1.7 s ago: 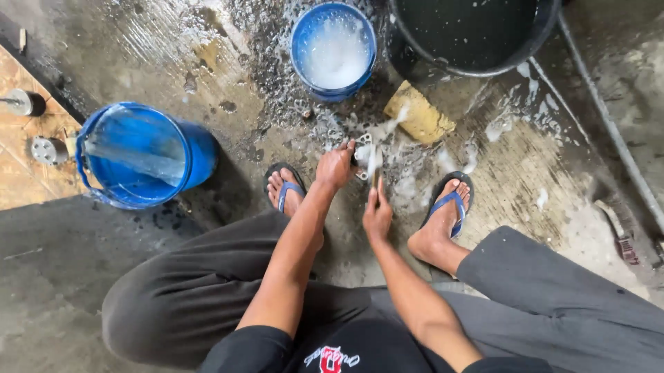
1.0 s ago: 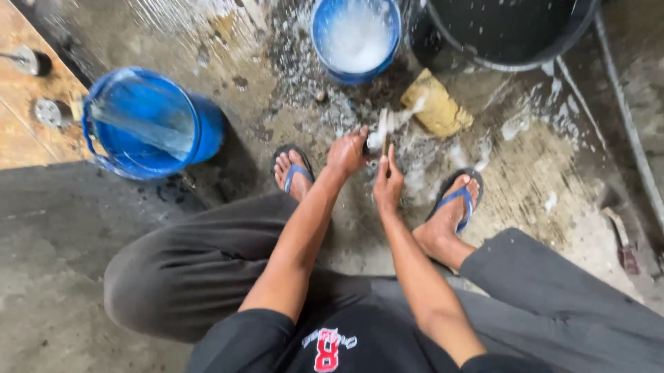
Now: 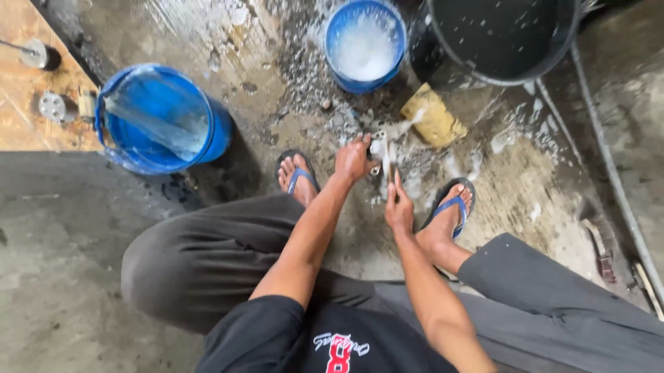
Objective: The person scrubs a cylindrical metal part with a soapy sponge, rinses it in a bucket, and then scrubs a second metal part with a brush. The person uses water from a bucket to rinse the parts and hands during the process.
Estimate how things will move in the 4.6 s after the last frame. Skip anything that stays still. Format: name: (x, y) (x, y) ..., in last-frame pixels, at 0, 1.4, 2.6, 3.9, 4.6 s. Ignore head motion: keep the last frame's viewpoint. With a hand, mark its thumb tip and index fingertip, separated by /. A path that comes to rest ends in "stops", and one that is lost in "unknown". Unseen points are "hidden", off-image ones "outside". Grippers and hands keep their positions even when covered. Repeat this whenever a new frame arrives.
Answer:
silver metal housing with flange: (377, 151) (375, 137) (369, 141) stops
wooden-handled scrub brush: (390, 168) (388, 139) (387, 130) stops
left hand: (376, 160)/(369, 130) (371, 146)/(380, 129) (368, 156)/(377, 135) stops
right hand: (392, 177)/(396, 163) (390, 162)/(393, 150) (385, 159)/(389, 148) (393, 151)/(389, 142) (395, 158)/(392, 145)

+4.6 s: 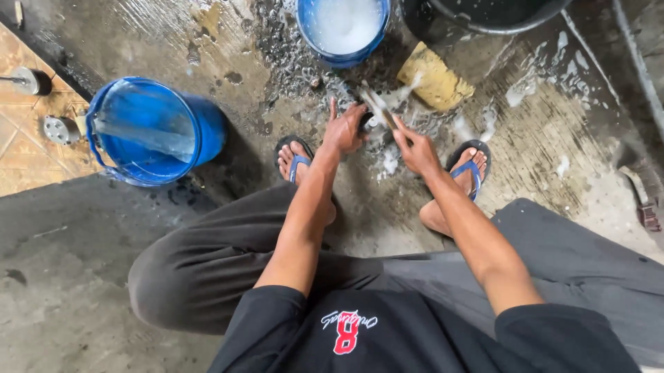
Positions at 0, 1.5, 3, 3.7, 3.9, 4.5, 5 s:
wooden-handled scrub brush: (381, 110) (370, 123) (386, 125) (388, 139) (379, 118) (371, 109) (406, 108)
right hand: (397, 141)/(393, 126) (375, 151)/(382, 131) (397, 142)/(396, 133) (395, 151)/(395, 135) (391, 147)/(390, 133) (384, 141)/(385, 127) (405, 131)/(409, 125)

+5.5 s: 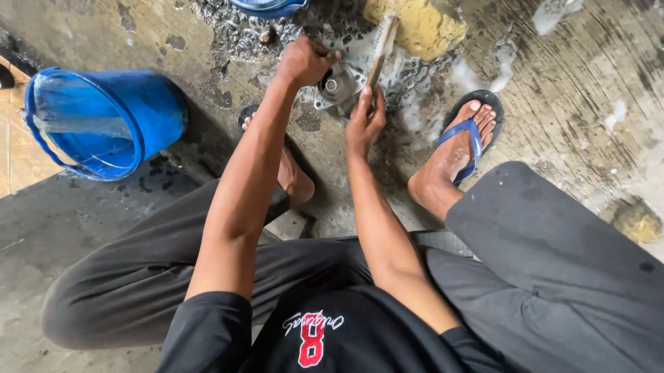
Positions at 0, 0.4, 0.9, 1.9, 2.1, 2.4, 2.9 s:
left hand: (341, 57)/(327, 72) (345, 83)/(349, 71) (328, 99)/(335, 76) (317, 105)/(319, 62) (341, 103)/(313, 55) (335, 72)/(323, 43) (333, 101)/(332, 56)
right hand: (369, 91)/(369, 83) (380, 95)/(372, 83) (379, 93)/(369, 82) (375, 91)/(366, 82) (376, 93)/(365, 83) (385, 93)/(375, 83) (387, 97)/(375, 88)

